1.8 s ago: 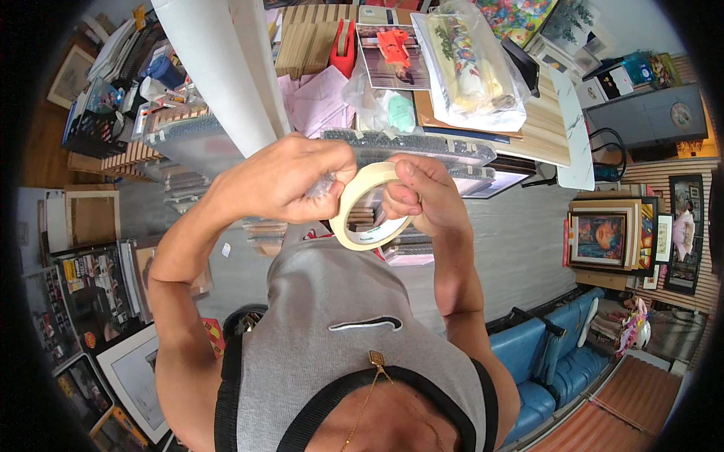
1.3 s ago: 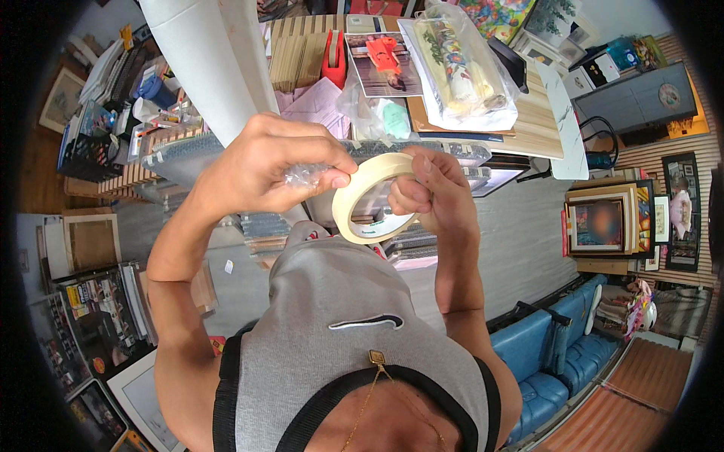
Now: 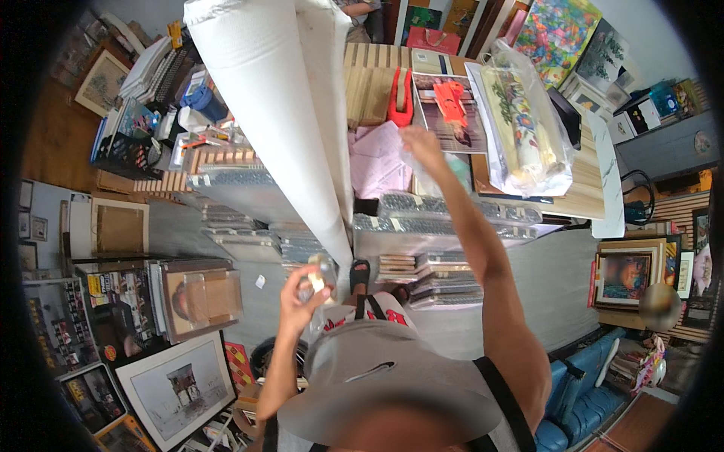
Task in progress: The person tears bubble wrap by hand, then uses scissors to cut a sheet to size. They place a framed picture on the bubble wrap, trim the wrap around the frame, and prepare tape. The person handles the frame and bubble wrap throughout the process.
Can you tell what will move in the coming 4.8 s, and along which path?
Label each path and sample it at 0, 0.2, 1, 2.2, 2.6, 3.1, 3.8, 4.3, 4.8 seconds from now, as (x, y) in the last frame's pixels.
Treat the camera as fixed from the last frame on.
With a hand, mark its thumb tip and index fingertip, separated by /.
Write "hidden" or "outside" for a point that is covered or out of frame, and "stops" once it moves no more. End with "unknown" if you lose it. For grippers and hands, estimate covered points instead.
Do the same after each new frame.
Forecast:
cream masking tape roll: (318, 278) (291, 321) (287, 349) (291, 348) (295, 309) (411, 260) (461, 297) (472, 301) (438, 287)
red plastic tape dispenser spool: (402, 92) (402, 92) (401, 81) (428, 25) (466, 62) (499, 265) (514, 331) (536, 357) (495, 340)
empty cardboard tape core: (402, 89) (402, 89) (402, 78) (425, 25) (461, 62) (486, 259) (509, 324) (533, 340) (488, 327)
crumpled clear plastic wrapper: (311, 294) hidden hidden hidden (304, 324) (393, 299) (452, 347) (474, 355) hidden
left hand: (328, 291)/(316, 269) (303, 324)/(292, 310) (298, 350)/(287, 341) (301, 349)/(291, 340) (303, 313)/(291, 302) (418, 265)/(405, 256) (473, 320)/(469, 312) (494, 322)/(488, 301) (464, 305)/(453, 297)
right hand: (401, 132)/(402, 137) (396, 94)/(410, 86) (400, 93)/(404, 86) (436, 13)/(440, 7) (477, 46)/(471, 34) (501, 231)/(488, 214) (503, 298)/(506, 276) (516, 326)/(533, 296) (497, 304)/(485, 282)

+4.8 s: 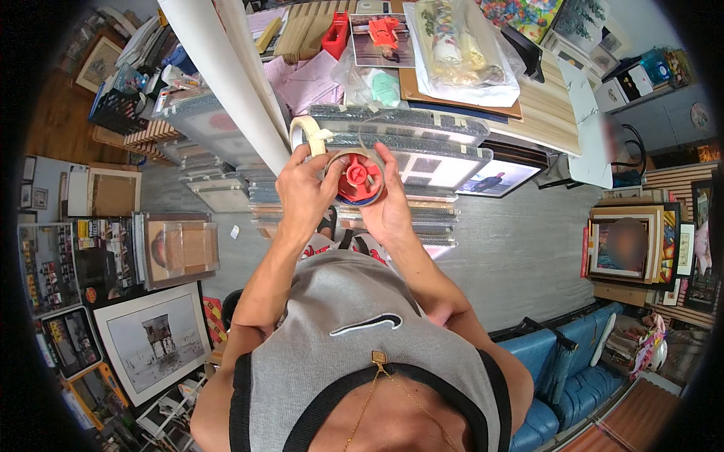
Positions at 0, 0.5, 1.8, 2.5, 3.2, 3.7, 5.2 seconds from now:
cream masking tape roll: (309, 134) (319, 97) (336, 112) (363, 131) (349, 154) (342, 155) (332, 143)
red plastic tape dispenser spool: (359, 177) (409, 194) (355, 129) (349, 133) (342, 159) (333, 166) (325, 137)
empty cardboard tape core: (354, 166) (354, 120) hidden (366, 108) stops
crumpled clear plastic wrapper: hidden hidden (326, 145) (360, 185) (304, 207) (260, 159) (273, 98)
left hand: (341, 158)/(334, 154) (344, 109)/(333, 116) (353, 150)/(324, 115) (373, 197)/(377, 145) (320, 160)/(321, 146) (312, 165)/(282, 123) (293, 92)/(289, 79)
right hand: (387, 163)/(377, 145) (415, 188)/(422, 177) (371, 111)/(357, 97) (373, 166)/(379, 114) (331, 174)/(341, 135) (319, 176)/(334, 147) (321, 133)/(327, 111)

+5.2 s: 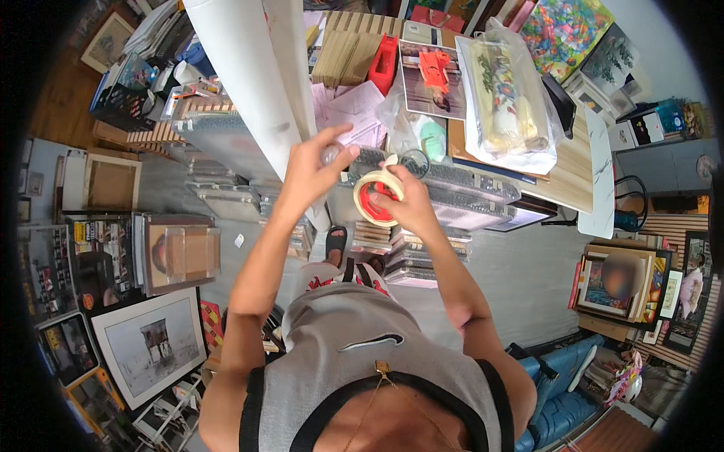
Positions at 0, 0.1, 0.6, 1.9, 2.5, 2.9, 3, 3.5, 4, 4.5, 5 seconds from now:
cream masking tape roll: (379, 198) (386, 161) (389, 48) (393, 60) (392, 59) (394, 59) (394, 60) (386, 53) stops
red plastic tape dispenser spool: (379, 200) (386, 164) (395, 53) (398, 66) hidden hidden hidden hidden hidden hidden hidden
empty cardboard tape core: (414, 164) (414, 164) (414, 164) (414, 164) (414, 164) (414, 164) (414, 164) (414, 164) (415, 159) (392, 221) (438, 306)
crumpled clear plastic wrapper: (331, 155) (320, 176) (273, 280) (267, 297) hidden hidden hidden (268, 304) (268, 290) (315, 258) hidden
left hand: (358, 154)/(351, 132) (341, 172)/(336, 157) (282, 276)/(279, 276) (271, 283)/(271, 284) (268, 291)/(268, 292) (267, 291)/(267, 292) (267, 291)/(267, 291) (268, 286)/(271, 286) (274, 265)/(276, 268) (288, 233)/(309, 235) (434, 308)/(434, 294)
right hand: (376, 196)/(383, 169) (382, 156)/(389, 138) (391, 46)/(403, 40) (393, 47)/(398, 52) (400, 40)/(401, 40) (397, 34)/(402, 37) (396, 36)/(405, 39) (436, 52)/(435, 53) (401, 180)/(417, 161) (380, 239)/(391, 202) (432, 294)/(425, 282)

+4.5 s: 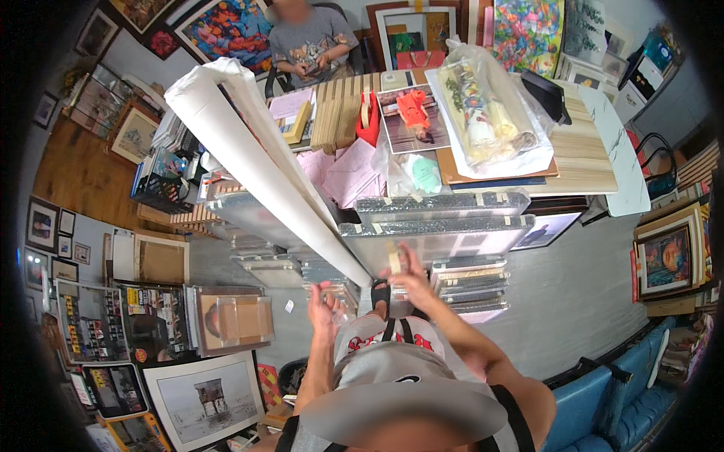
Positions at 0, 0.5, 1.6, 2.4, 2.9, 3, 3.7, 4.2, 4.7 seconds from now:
empty cardboard tape core: (397, 261) (444, 321) outside outside outside outside outside hidden hidden
crumpled clear plastic wrapper: (337, 306) hidden outside outside hidden hidden hidden hidden hidden
left hand: (310, 286)/(330, 287) (445, 334)/(446, 321) outside outside outside outside unknown
right hand: (392, 280)/(400, 245) (447, 322)/(439, 312) outside outside outside outside outside unknown

